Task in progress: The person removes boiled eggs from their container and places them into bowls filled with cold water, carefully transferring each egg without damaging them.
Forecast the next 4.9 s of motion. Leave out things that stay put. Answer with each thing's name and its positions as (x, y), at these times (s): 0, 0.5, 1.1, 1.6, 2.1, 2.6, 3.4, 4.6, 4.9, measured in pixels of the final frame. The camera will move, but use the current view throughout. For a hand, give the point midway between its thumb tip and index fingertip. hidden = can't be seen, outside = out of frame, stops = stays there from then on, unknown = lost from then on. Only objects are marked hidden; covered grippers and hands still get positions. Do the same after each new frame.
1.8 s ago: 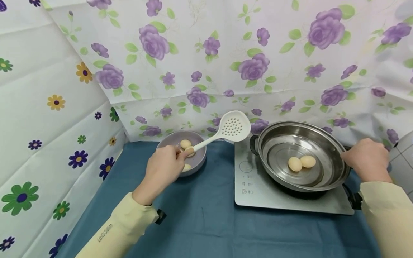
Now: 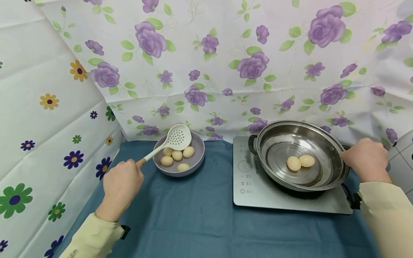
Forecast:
pale brown egg: (188, 152) (194, 157) (195, 160) (196, 159) (197, 158) (196, 157) (190, 154) (214, 144) (228, 139)
left hand: (138, 169) (142, 173) (145, 178) (145, 179) (141, 180) (141, 181) (139, 179) (159, 170) (172, 163)

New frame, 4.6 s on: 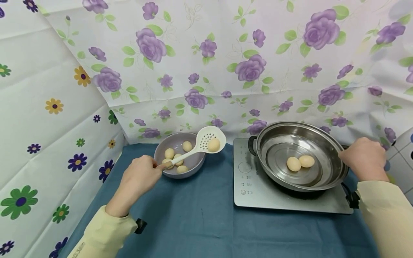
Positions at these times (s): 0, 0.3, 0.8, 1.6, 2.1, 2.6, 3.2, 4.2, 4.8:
pale brown egg: (214, 145) (228, 140) (249, 134) (279, 139) (289, 143) (295, 146) (298, 150) (299, 153) (298, 160)
left hand: (160, 171) (173, 164) (191, 155) (220, 155) (232, 155) (242, 156) (247, 158) (246, 156) (244, 153)

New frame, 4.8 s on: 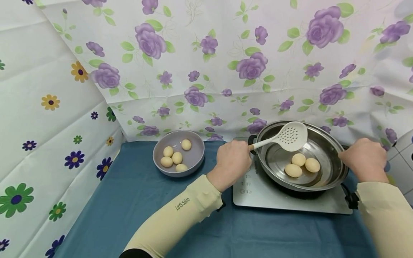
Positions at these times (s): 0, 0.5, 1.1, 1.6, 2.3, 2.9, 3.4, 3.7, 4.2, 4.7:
left hand: (244, 153) (242, 154) (236, 154) (223, 153) (195, 155) (164, 165) (143, 167) (138, 169) (136, 170) (140, 172)

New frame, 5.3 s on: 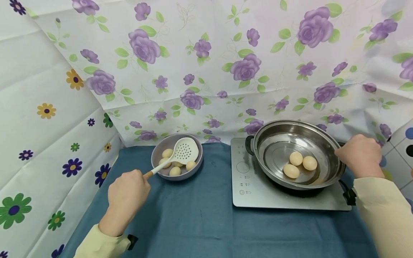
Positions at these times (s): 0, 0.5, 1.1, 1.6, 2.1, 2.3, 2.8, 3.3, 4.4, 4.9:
pale brown egg: (177, 164) (177, 164) (177, 164) (182, 161) (194, 162) (194, 161) stops
pale brown egg: (191, 166) (183, 171) (181, 170) (181, 170) (187, 169) (188, 168) (187, 169) (183, 171) stops
left hand: (144, 181) (142, 183) (129, 175) (133, 179) (143, 183) (144, 184) (144, 181) (149, 181) (142, 184) (142, 185)

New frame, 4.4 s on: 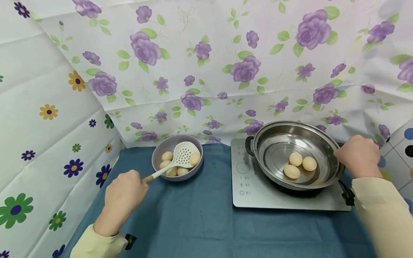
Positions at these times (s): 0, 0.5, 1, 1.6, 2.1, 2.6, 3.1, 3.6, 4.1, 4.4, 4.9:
pale brown egg: (196, 159) (195, 158) (195, 159) (190, 154) (195, 149) (208, 143) (228, 137) (250, 131) (271, 137) (277, 138) (282, 142)
left hand: (142, 184) (143, 185) (142, 188) (139, 185) (141, 179) (154, 170) (174, 163) (195, 155) (215, 155) (221, 154) (227, 154)

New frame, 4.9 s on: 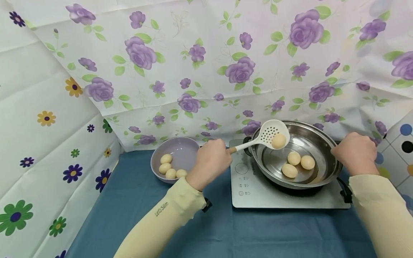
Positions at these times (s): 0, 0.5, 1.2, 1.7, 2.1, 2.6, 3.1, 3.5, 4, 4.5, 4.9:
pale brown egg: (279, 141) (281, 143) (284, 159) stops
pale brown egg: (181, 173) (181, 173) (181, 173) (181, 173) (181, 173) (181, 173) (181, 173) (181, 173) (181, 173) (183, 173) (191, 167)
left hand: (224, 155) (231, 154) (231, 155) (227, 154) (222, 157) (200, 161) (165, 171) (141, 177) (135, 183) (140, 183) (142, 185)

